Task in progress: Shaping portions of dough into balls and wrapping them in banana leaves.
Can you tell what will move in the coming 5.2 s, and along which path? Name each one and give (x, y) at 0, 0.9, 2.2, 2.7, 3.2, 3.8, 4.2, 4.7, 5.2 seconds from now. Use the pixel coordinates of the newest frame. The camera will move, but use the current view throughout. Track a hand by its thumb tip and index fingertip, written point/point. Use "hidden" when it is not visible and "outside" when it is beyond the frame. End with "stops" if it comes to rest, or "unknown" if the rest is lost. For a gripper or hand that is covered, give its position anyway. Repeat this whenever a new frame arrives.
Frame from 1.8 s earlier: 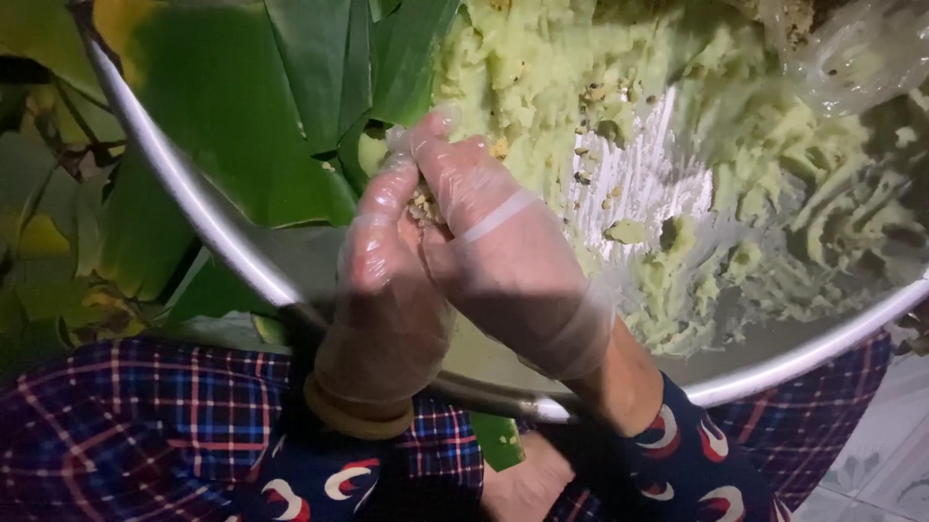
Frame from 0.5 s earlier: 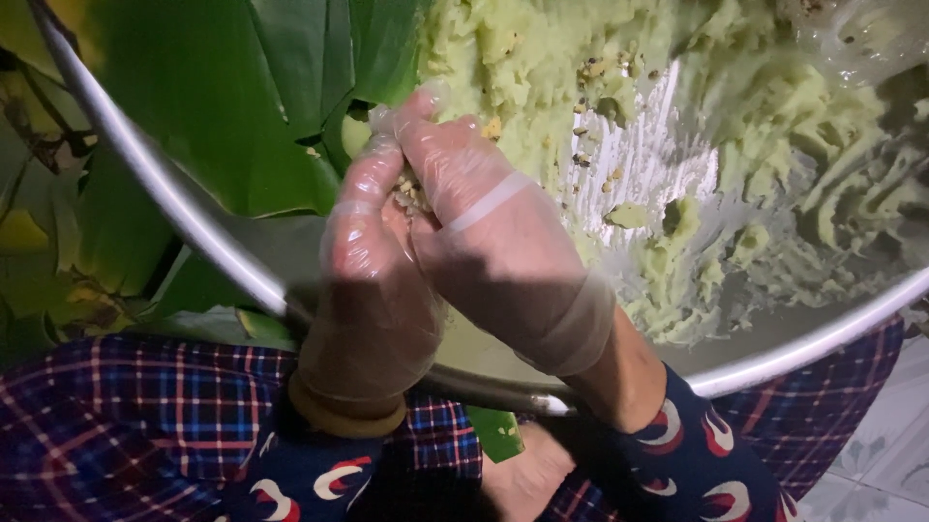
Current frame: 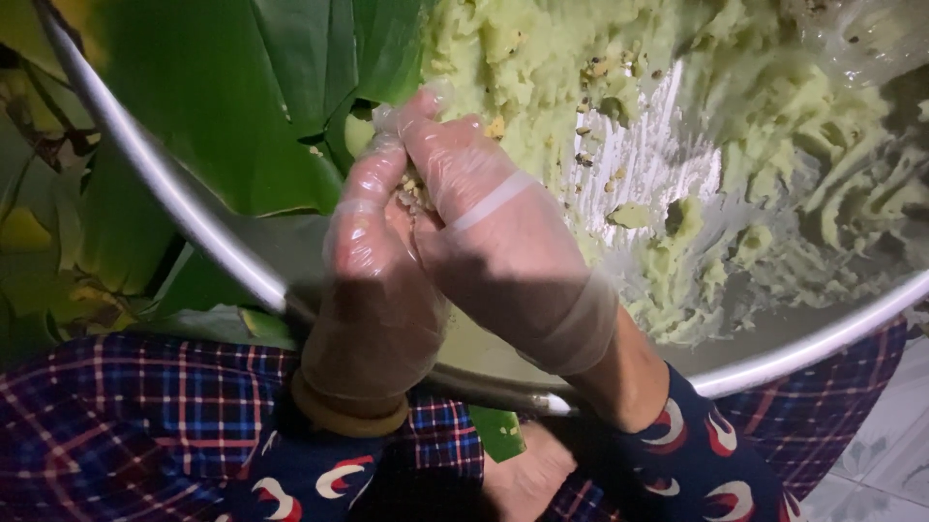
left hand: (433, 178)/(438, 114) (385, 159)/(440, 100) (451, 192)/(427, 116) (460, 200)/(422, 116) (434, 187)/(436, 115) (397, 162)/(448, 113) (396, 156)/(448, 102) (426, 165)/(449, 106) (355, 225)/(441, 111)
right hand: (403, 187)/(385, 118) (393, 192)/(376, 131) (402, 186)/(380, 122) (415, 181)/(386, 119) (397, 187)/(380, 118) (409, 196)/(383, 120) (403, 184)/(393, 112) (417, 195)/(392, 113) (448, 209)/(394, 140)

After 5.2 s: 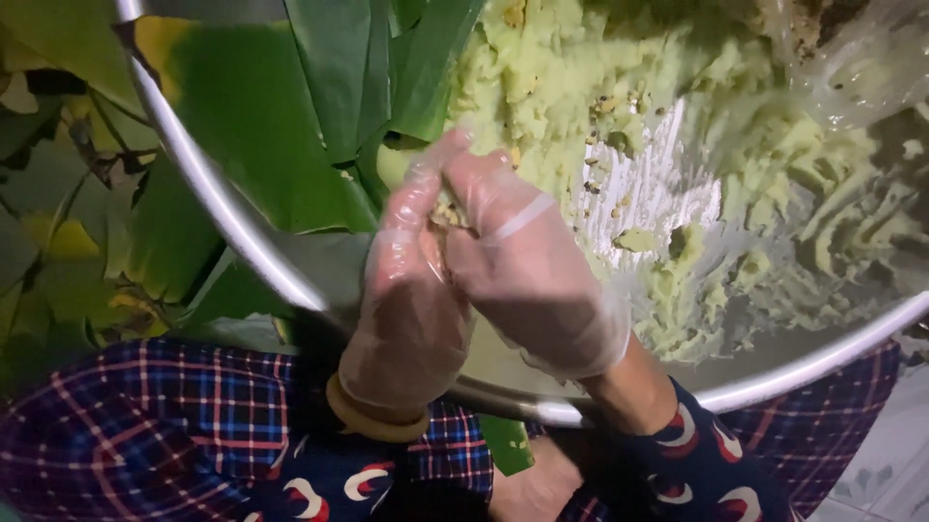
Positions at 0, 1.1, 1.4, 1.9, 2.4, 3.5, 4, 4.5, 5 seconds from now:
pale green dough portion with filling: (447, 213) (452, 185) (465, 153) (469, 144) (446, 149) (477, 159) (456, 156) (492, 180) (493, 165)
left hand: (392, 250)/(457, 142) (426, 336)/(415, 71) (453, 218)/(400, 84) (493, 126)/(471, 66) (437, 130)/(441, 32) (465, 139)/(476, 64) (424, 97)/(457, 55) (480, 150)/(497, 62) (456, 124)/(487, 45)
right hand: (465, 233)/(416, 169) (487, 207)/(442, 154) (496, 216)/(481, 125) (505, 192)/(509, 170) (536, 272)/(612, 99) outside outside outside outside

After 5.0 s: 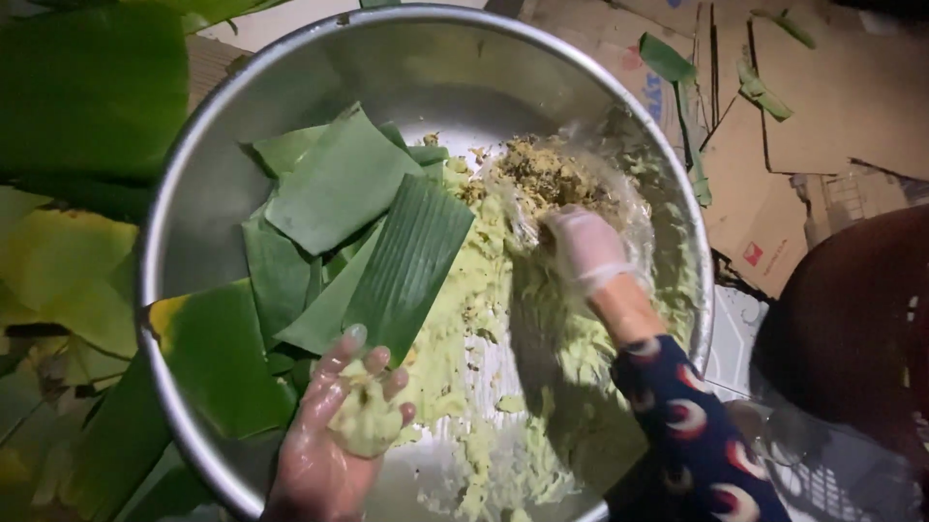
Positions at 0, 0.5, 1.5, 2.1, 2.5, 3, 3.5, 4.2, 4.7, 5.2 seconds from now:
pale green dough portion with filling: (366, 413) (371, 423) (377, 428) (416, 440) (451, 456) (488, 446) (493, 408) (557, 459) (327, 444) (317, 440)
broad smooth banana leaf piece: (343, 181) (343, 181) (343, 181) (343, 181) (343, 181) (352, 168) (379, 366) (394, 311) (341, 372) (361, 393)
left hand: (339, 393)/(356, 338) (346, 397)/(369, 346) (370, 434)/(364, 357) (407, 446)/(401, 368) (440, 501)/(436, 411) (293, 237)/(283, 205) (373, 409)/(309, 303) (270, 413)/(274, 402) (287, 475)/(237, 414) (347, 466)/(284, 416)
right hand: (553, 253)/(544, 233) (558, 279)/(554, 262) (642, 464)/(662, 427) outside/(587, 488) (456, 455)/(449, 404) (488, 440)/(487, 393) (483, 428)/(498, 349) (576, 427)/(571, 370) (326, 444)/(328, 364) outside/(306, 466)

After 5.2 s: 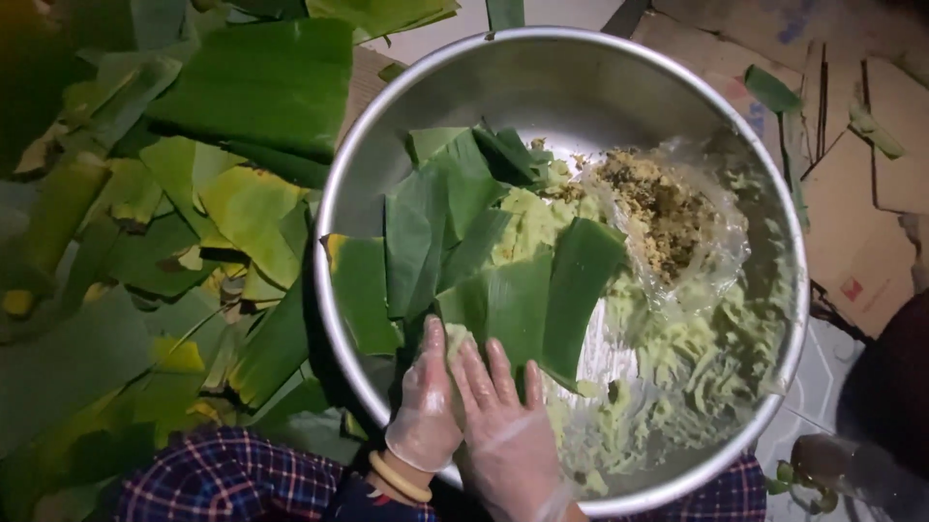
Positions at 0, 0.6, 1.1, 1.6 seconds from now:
pale green dough portion with filling: (457, 348) (466, 375) (471, 396) (460, 354)
broad smooth banana leaf piece: (496, 319) (493, 349) (507, 368) (479, 321)
left hand: (469, 381)/(435, 326) (462, 405)/(440, 329) (452, 343)/(469, 364) (475, 394)/(423, 326)
right hand: (464, 425)/(456, 357) (531, 360)/(556, 271) (548, 342)/(550, 282) (487, 413)/(457, 346)

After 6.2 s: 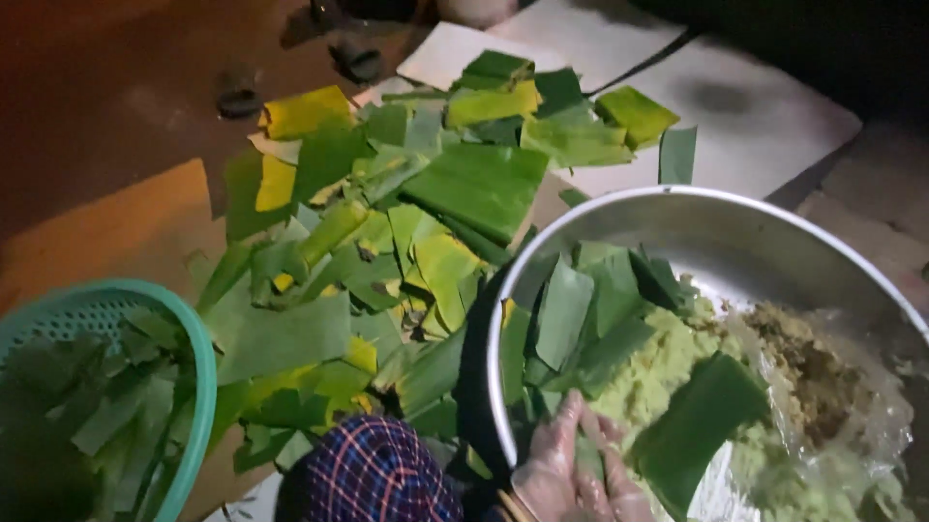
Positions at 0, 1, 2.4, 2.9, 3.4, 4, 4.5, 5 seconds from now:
pale green dough ball: hidden hidden hidden hidden hidden (702, 516) (645, 442) (645, 451)
dark ribbed banana leaf piece: (697, 428) (697, 428) (610, 358) (588, 344) stops
left hand: (568, 396)/(598, 425) (534, 357)/(554, 330) (572, 360)/(589, 331) (582, 330)/(540, 276) (632, 388)/(641, 353) (659, 417)/(686, 416) (640, 432)/(655, 403) (668, 431)/(670, 414)
right hand: (579, 474)/(583, 427) (708, 410)/(775, 401) (624, 461)/(641, 459) (661, 440)/(656, 438) outside/(638, 491) (718, 483)/(689, 467) (642, 451)/(640, 440) (650, 445)/(644, 417)

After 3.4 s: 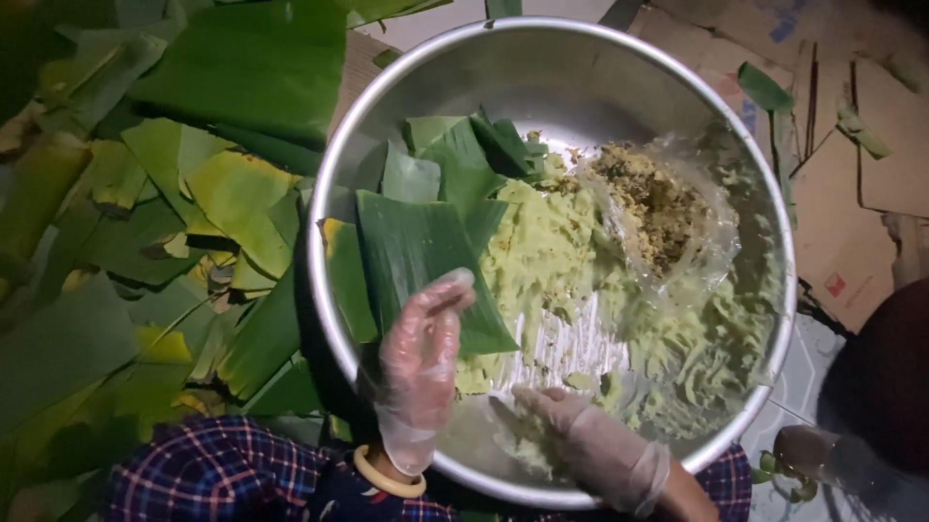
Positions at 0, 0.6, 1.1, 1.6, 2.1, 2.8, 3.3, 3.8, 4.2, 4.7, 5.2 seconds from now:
pale green dough ball: hidden (555, 416) (492, 366) (494, 376) (491, 369) (495, 369) (499, 358) (506, 352) (500, 349) stops
left hand: (461, 324)/(459, 283) (497, 339)/(524, 322) (487, 355)/(495, 319) (510, 348)/(509, 326) (489, 366)/(498, 316) (497, 339)/(511, 309) (496, 332)/(523, 308) (505, 339)/(528, 311) (494, 338)/(524, 314) (490, 336)/(523, 319) (486, 336)/(521, 320)
right hand: (537, 442)/(502, 406) (562, 380)/(537, 371) (490, 381)/(487, 367) (497, 367)/(485, 342) (511, 359)/(527, 297) (491, 391)/(479, 334) (479, 370)/(473, 367) (495, 369)/(482, 357) (492, 371)/(478, 329) (485, 370)/(472, 336) (483, 371)/(473, 326)

